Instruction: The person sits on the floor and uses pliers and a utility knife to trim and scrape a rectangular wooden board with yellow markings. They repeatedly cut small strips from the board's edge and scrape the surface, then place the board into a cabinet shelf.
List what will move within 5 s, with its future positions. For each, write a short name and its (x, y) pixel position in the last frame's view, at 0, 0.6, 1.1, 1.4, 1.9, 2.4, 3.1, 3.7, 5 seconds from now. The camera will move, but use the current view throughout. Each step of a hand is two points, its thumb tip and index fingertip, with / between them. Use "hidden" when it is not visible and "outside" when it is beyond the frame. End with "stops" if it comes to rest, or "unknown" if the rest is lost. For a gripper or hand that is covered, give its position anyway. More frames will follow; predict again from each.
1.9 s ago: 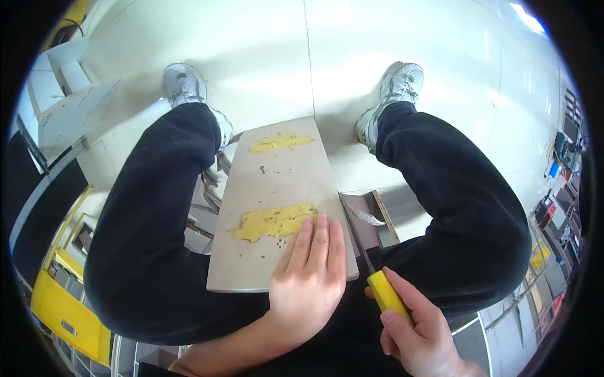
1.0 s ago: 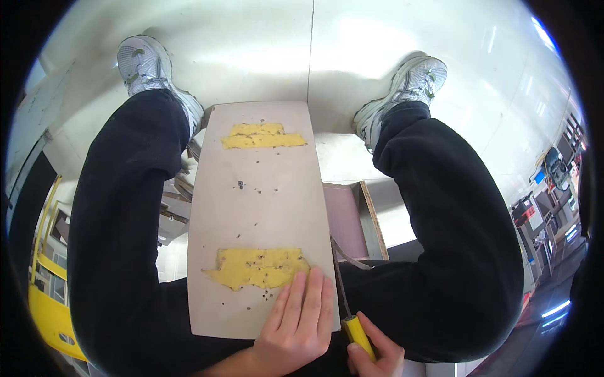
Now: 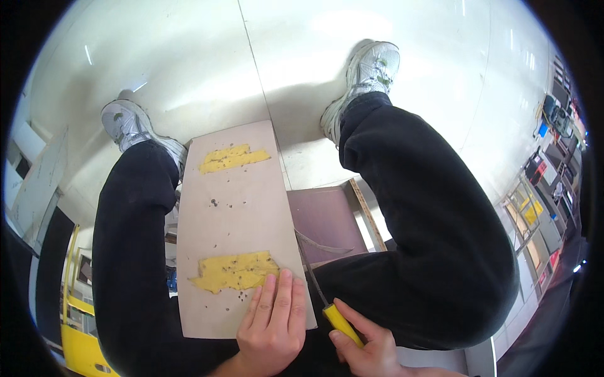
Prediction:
beige wooden board with yellow patches: (239, 219) (255, 232) (253, 224) (236, 214) (240, 218) (223, 222) (226, 219) (224, 232) (251, 242)
yellow-handled metal file: (326, 303) (343, 310) (332, 303) (329, 303) (358, 317) (325, 307) (325, 300) (321, 308) (445, 246)
beige edge banding strip: (321, 247) (327, 240) (326, 239) (327, 233) (327, 232) (319, 243) (321, 243) (322, 244) (297, 189)
left hand: (291, 310)/(299, 285) (281, 313)/(286, 276) (292, 306)/(289, 274) (290, 313)/(288, 281) (282, 315)/(288, 272) (294, 300)/(303, 275) (301, 316)/(298, 281) (287, 310)/(299, 276) (235, 248)/(233, 223)
right hand: (334, 334)/(338, 302) (351, 340)/(355, 309) (340, 334)/(344, 300) (335, 339)/(336, 302) (361, 353)/(365, 313) (351, 343)/(353, 300) (347, 335)/(351, 305) (329, 332)/(331, 296) (429, 247)/(438, 243)

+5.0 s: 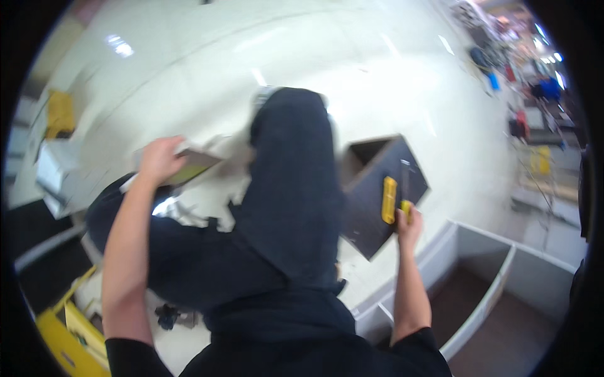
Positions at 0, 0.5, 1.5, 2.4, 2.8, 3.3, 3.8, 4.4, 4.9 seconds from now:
beige wooden board with yellow patches: (192, 164) (186, 154) (177, 153) (179, 154) (161, 142) (150, 142) (148, 151) (147, 165) (144, 156)
yellow-handled metal file: (406, 193) (399, 195) (375, 201) stops
green and yellow pliers: hidden (279, 149) (279, 149) hidden hidden (304, 57) (210, 173) (203, 180) (201, 196)
beige edge banding strip: (215, 142) hidden hidden (217, 146) (203, 140) (193, 137) (190, 155) (177, 164) (177, 173)
left hand: (182, 159)/(183, 144) (174, 147)/(173, 141) (195, 292)/(192, 289) (168, 168)/(167, 157) (150, 156)/(154, 150) (143, 142)/(144, 137) (145, 147)/(142, 148) (142, 146)/(126, 122) (124, 141)/(101, 142)
right hand: (399, 212)/(408, 205) (347, 190)/(343, 173) (198, 145)/(183, 136) (305, 114)/(312, 112) (313, 153)/(318, 149) (316, 69)/(315, 70) (244, 191)/(233, 180) (225, 195)/(224, 191) (201, 216)/(211, 197)

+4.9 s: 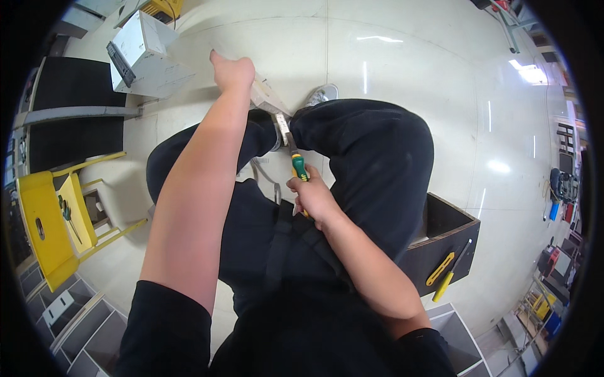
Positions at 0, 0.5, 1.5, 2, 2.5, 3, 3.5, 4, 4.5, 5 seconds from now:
beige wooden board with yellow patches: (258, 90) (273, 83) (268, 76) (281, 85) (267, 78) (263, 80) (252, 76) (257, 77) (251, 75) (257, 66)
green and yellow pliers: (298, 164) (303, 169) (307, 182) (310, 180) (308, 191) (305, 191) (330, 166) (297, 123) (286, 124) (286, 123)
beige edge banding strip: (283, 126) (286, 120) (286, 131) (287, 133) (283, 140) (278, 142) (272, 133) (267, 120) (272, 117) (275, 108)
left hand: (245, 62)/(217, 47) (266, 51)/(244, 35) (260, 39)/(241, 25) (274, 36)/(258, 23) (262, 25)/(253, 16) (247, 28)/(237, 21) (241, 28)/(236, 20) (246, 30)/(233, 23) (241, 44)/(224, 39) (240, 38)/(224, 32)
right hand: (290, 185)/(303, 170) (293, 191)/(300, 187) (302, 207)/(313, 195) (304, 205)/(317, 197) (305, 214)/(317, 208) (299, 216)/(311, 202) (319, 189)/(326, 162) (297, 140)/(295, 135) (287, 139)/(287, 140) (287, 136)/(291, 133)

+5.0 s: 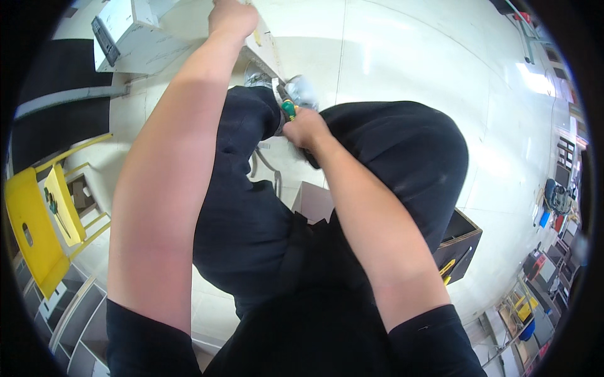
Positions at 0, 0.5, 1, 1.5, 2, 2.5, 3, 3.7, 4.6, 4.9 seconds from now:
beige wooden board with yellow patches: (260, 42) (250, 35) (268, 36) (268, 42) (275, 50) (268, 43) (257, 37) (233, 20) (226, 62) (217, 42)
green and yellow pliers: (288, 108) (281, 103) (287, 101) (289, 102) (293, 104) (286, 97) (280, 143) (344, 42) (420, 8) outside
beige edge banding strip: (277, 91) (273, 83) (278, 84) (278, 85) (279, 90) (275, 88) (287, 65) (317, 16) outside outside
left hand: (241, 9)/(221, 2) (246, 4)/(218, 1) outside outside outside outside outside outside (196, 103)/(203, 107) (187, 76)/(192, 77)
right hand: (289, 125)/(292, 120) (281, 123)/(287, 115) (284, 125)/(289, 116) (289, 124)/(290, 117) (292, 124)/(289, 123) (283, 118)/(285, 117) (291, 158)/(292, 154) (353, 83)/(347, 76) (412, 40)/(413, 29) (386, 39)/(383, 20)

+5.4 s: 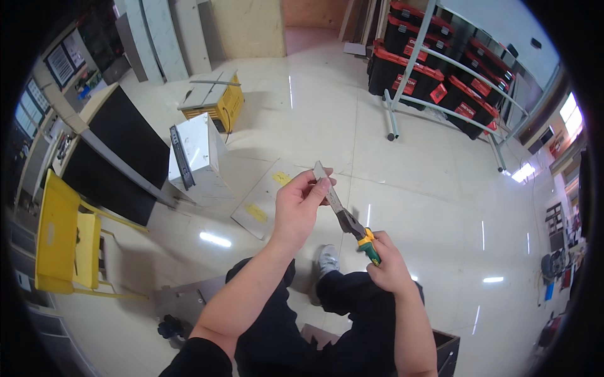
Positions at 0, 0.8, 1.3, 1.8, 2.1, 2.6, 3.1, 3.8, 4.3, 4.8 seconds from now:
green and yellow pliers: (365, 242) (382, 236) (369, 240) (376, 243) (368, 248) (375, 240) (378, 228) (375, 188) (217, 278) (220, 292)
beige edge banding strip: (331, 193) (338, 226) (329, 226) (338, 224) (349, 244) (334, 230) (319, 212) (256, 285) (237, 305) (237, 313)
left hand: (320, 176)/(324, 170) (322, 211)/(321, 206) (314, 204)/(310, 195) (353, 236)/(348, 212) (357, 242)/(357, 210) (335, 224)/(330, 197) (339, 218)/(343, 212) (365, 225)/(348, 213) (226, 286)/(220, 293) (228, 309)/(215, 307)
right hand: (373, 265)/(360, 248) (366, 254)/(371, 253) (357, 255)/(359, 259) (365, 255)/(374, 265) (356, 261)/(369, 275) (365, 256)/(372, 269) (370, 236)/(364, 244) (413, 219)/(387, 212) (409, 239)/(409, 230) (402, 242)/(403, 235)

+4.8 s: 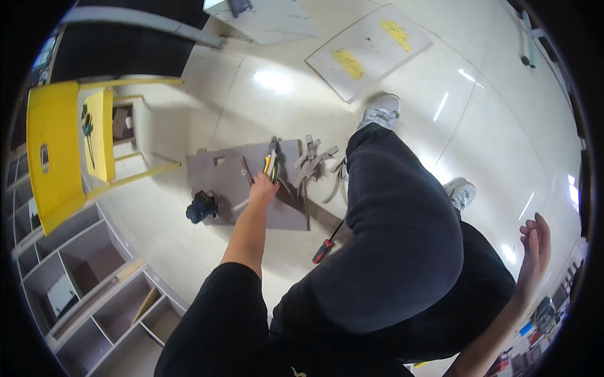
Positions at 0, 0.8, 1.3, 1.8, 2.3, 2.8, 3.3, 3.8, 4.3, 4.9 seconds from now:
beige edge banding strip: (288, 191) (294, 14) (536, 182) (523, 199) (561, 244) (559, 221) (559, 190) (573, 250) (573, 227) (556, 246)
bunch of beige edge banding strips: (313, 164) (313, 164) (313, 164) (313, 164) (313, 164) (315, 170) (329, 155) (495, 184) (493, 196) (554, 249)
short beige edge banding strip: (310, 148) (310, 148) (310, 148) (310, 148) (310, 148) (310, 148) hidden hidden hidden (357, 107)
left hand: (277, 185)/(262, 179) (346, 55)/(351, 30) (542, 216)/(558, 194) (545, 183)/(566, 160) unknown
right hand: (534, 228)/(535, 214) (528, 235)/(538, 215) (523, 248)/(523, 233) (512, 238)/(508, 223) (545, 240)/(551, 223) (567, 214)/(564, 205) (567, 184)/(566, 176) (549, 258)/(579, 231) (577, 218)/(563, 210) (569, 235)/(565, 222)

